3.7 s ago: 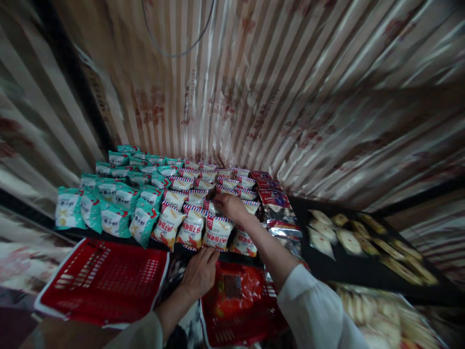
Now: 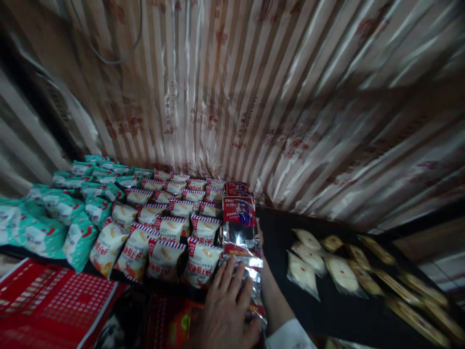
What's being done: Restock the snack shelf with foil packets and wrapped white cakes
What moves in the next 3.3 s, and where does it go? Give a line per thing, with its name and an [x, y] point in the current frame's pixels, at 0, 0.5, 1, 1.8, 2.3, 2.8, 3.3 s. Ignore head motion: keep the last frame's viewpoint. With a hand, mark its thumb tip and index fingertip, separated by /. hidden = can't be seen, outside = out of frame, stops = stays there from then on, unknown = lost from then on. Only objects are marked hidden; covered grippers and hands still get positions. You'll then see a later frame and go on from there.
left hand: [257, 320]/[256, 279] [253, 316]/[250, 275] [246, 321]/[247, 281] [155, 319]/[166, 294] [153, 310]/[161, 286] [159, 317]/[168, 297] [162, 342]/[174, 330]

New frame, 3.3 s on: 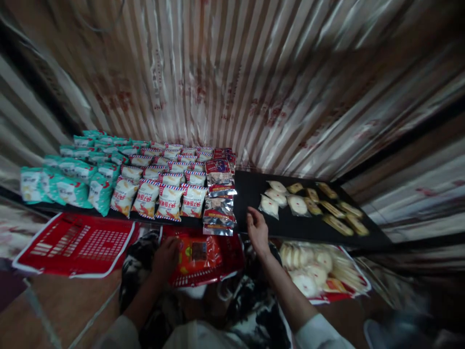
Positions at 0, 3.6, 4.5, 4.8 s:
orange snack stick packet: [197, 253] [258, 297] [266, 189] [253, 176]
right hand: [250, 214]/[249, 208] [285, 282]/[274, 265] [274, 190]/[272, 184] [260, 178]/[258, 174]

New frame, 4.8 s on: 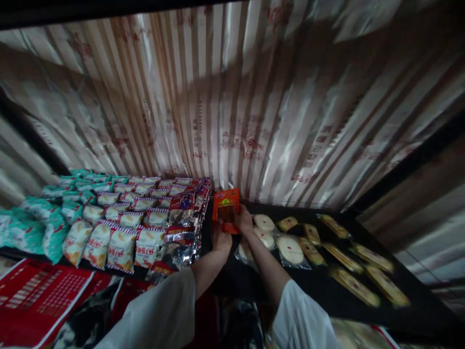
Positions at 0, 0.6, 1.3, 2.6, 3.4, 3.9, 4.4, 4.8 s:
orange snack stick packet: hidden hidden hidden hidden hidden [156, 319] [154, 340] outside
left hand: [229, 230]/[227, 222] [223, 222]/[220, 217] [232, 253]/[232, 244] unknown
right hand: [236, 212]/[235, 206] [231, 209]/[232, 204] [229, 225]/[227, 220] unknown

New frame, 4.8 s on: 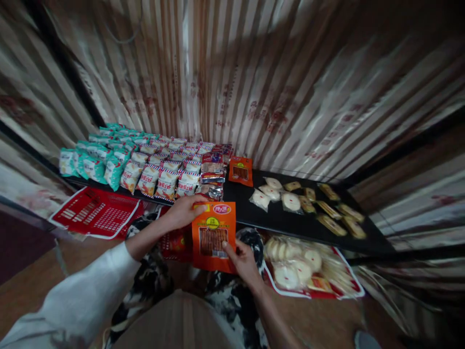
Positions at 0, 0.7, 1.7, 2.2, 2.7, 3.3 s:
orange snack stick packet: [214, 236] [242, 202] [246, 176] [242, 175] stops
right hand: [223, 243]/[218, 242] [247, 223]/[247, 210] [258, 176]/[257, 172] [253, 178]/[251, 176] [253, 180]/[251, 178] [255, 182]/[253, 177]

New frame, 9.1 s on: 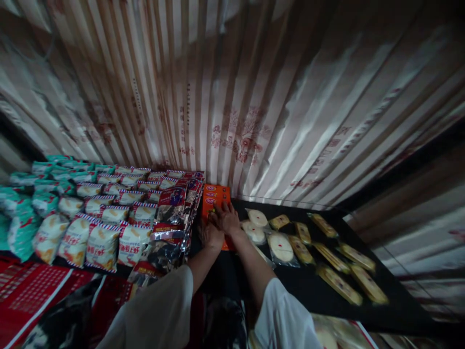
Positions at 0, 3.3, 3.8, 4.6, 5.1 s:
orange snack stick packet: hidden [141, 317] outside [218, 291] [219, 237]
left hand: [219, 222]/[212, 218] [134, 311]/[135, 320] outside [195, 306]/[203, 284] [210, 246]/[211, 236]
right hand: [212, 214]/[215, 203] [151, 333]/[136, 321] outside [232, 272]/[236, 257] [232, 231]/[229, 223]

